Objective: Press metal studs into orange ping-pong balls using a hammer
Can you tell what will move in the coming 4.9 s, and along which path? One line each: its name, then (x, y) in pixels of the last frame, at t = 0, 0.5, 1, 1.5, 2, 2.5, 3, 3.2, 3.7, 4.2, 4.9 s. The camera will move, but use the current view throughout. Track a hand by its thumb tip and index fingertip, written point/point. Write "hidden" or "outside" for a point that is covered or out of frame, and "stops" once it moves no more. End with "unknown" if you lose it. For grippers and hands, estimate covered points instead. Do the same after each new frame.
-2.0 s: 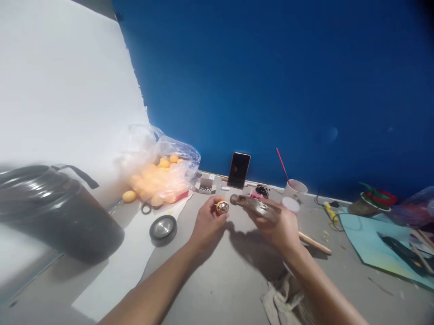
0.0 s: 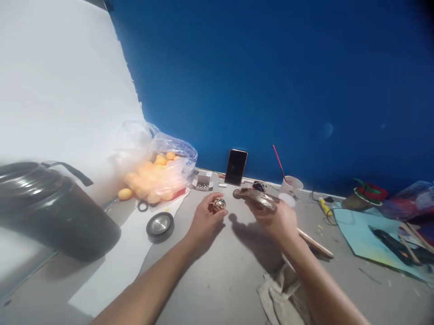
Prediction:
claw hammer with wooden handle: (271, 206) (281, 225) (282, 238) stops
orange ping-pong ball with metal studs: (219, 205) (215, 200) (219, 200) (231, 205) (229, 206) stops
left hand: (227, 213)/(224, 199) (222, 206)/(216, 194) (225, 205)/(219, 196) (234, 211)/(232, 199) (231, 208)/(229, 200) (230, 206)/(229, 204) (230, 205)/(229, 203) (232, 207)/(230, 204) (228, 205)/(229, 202) (227, 204)/(228, 200) (226, 201)/(228, 206)
right hand: (249, 199)/(254, 203) (247, 219)/(246, 217) (243, 224)/(244, 224) (231, 211)/(229, 205) (229, 212)/(224, 203) (227, 212)/(223, 209) (228, 210)/(224, 208) (227, 211)/(224, 211) (227, 212)/(223, 210) (228, 214)/(222, 208) (228, 215)/(224, 206)

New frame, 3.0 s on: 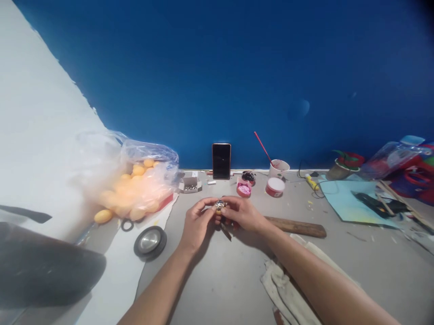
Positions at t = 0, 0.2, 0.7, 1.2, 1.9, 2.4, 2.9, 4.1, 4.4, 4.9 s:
claw hammer with wooden handle: (275, 223) (275, 223) (275, 223) (275, 223) (275, 223) (275, 223) (275, 223) (275, 224) (269, 217) (259, 204)
orange ping-pong ball with metal studs: (219, 207) (220, 207) (219, 208) (219, 206) (220, 208) (219, 209) (220, 210) (206, 200) (203, 202) (210, 203)
left hand: (220, 205)/(219, 203) (222, 207)/(221, 203) (218, 205)/(220, 200) (216, 204)/(218, 199) (215, 202)/(219, 205) (209, 199)/(212, 202) (217, 205)/(217, 206) (211, 204)/(204, 192) (211, 204)/(204, 193) (216, 206)/(211, 197)
right hand: (219, 210)/(215, 208) (219, 211)/(216, 211) (218, 213)/(214, 211) (220, 214)/(213, 209) (220, 215)/(216, 206) (219, 215)/(217, 206) (218, 216)/(216, 205) (235, 220)/(236, 217) unknown

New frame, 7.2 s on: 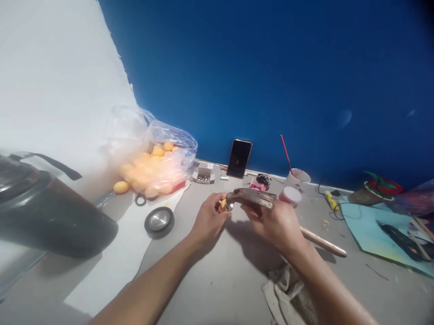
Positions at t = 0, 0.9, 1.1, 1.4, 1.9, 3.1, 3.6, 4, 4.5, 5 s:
claw hammer with wooden handle: (273, 205) (278, 198) (278, 197) (279, 195) (274, 201) (288, 237) (281, 231) stops
orange ping-pong ball with metal studs: (226, 204) (230, 206) (230, 204) (230, 201) (217, 196) (222, 206) (227, 207) (227, 210) stops
left hand: (227, 215)/(233, 201) (234, 216)/(236, 202) (235, 214)/(235, 199) (235, 208)/(232, 195) (226, 201)/(218, 192) (235, 207)/(228, 204) (235, 212)/(230, 208) (234, 212)/(231, 207) stops
right hand: (249, 204)/(248, 199) (253, 201)/(256, 197) (253, 201)/(256, 197) (252, 201)/(255, 198) (251, 202)/(254, 197) (244, 210)/(241, 206) (231, 216)/(226, 206) (234, 217)/(228, 208) stops

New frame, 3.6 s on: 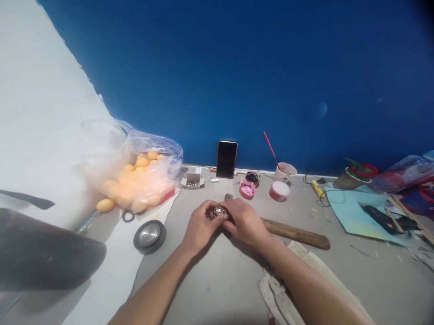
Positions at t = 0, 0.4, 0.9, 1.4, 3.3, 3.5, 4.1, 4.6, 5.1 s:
orange ping-pong ball with metal studs: (218, 212) (219, 215) (219, 215) (220, 217) (219, 216) (219, 218) (217, 220) (209, 211) (204, 207)
right hand: (223, 220)/(218, 211) (226, 220)/(220, 213) (226, 222)/(220, 215) (227, 222)/(221, 214) (220, 224)/(219, 215) (219, 227)/(218, 216) (220, 226)/(218, 217) (215, 196)/(213, 202) (196, 186)/(196, 184)

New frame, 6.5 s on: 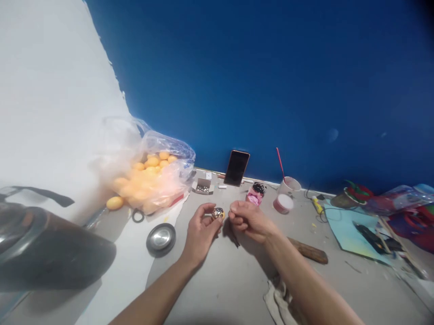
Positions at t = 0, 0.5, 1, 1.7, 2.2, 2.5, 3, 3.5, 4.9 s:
orange ping-pong ball with metal studs: (218, 214) (226, 219) (225, 220) (223, 220) (223, 224) (221, 222) (222, 218) stops
small metal stud: (229, 213) (233, 220) (233, 219) (232, 221) (231, 222) (231, 222) (230, 222) (232, 221) (231, 219)
left hand: (224, 217)/(216, 210) (231, 223)/(224, 212) (228, 222)/(225, 211) (229, 226)/(226, 213) (228, 226)/(225, 217) (223, 222)/(221, 213) (223, 220)/(220, 210) (226, 221)/(222, 211) (229, 221)/(222, 210)
right hand: (231, 209)/(234, 212) (237, 221)/(236, 229) (237, 220)/(237, 227) (236, 222)/(234, 220) (234, 224)/(232, 221) (235, 225)/(233, 223) (234, 223)/(233, 223) stops

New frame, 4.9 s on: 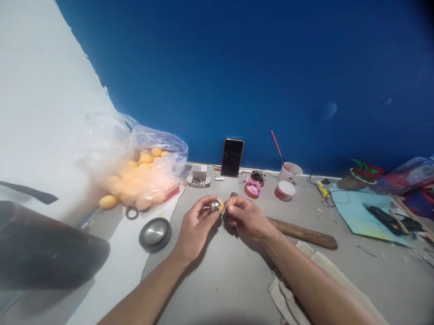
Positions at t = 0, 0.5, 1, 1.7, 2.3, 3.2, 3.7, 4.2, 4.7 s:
right hand: (228, 207)/(229, 210) (224, 211)/(227, 214) (221, 212)/(225, 214) (221, 212)/(225, 215) (221, 213)/(224, 215) (222, 215)/(224, 216) (223, 213)/(227, 215) (224, 214)/(230, 214) (221, 219)/(221, 209)

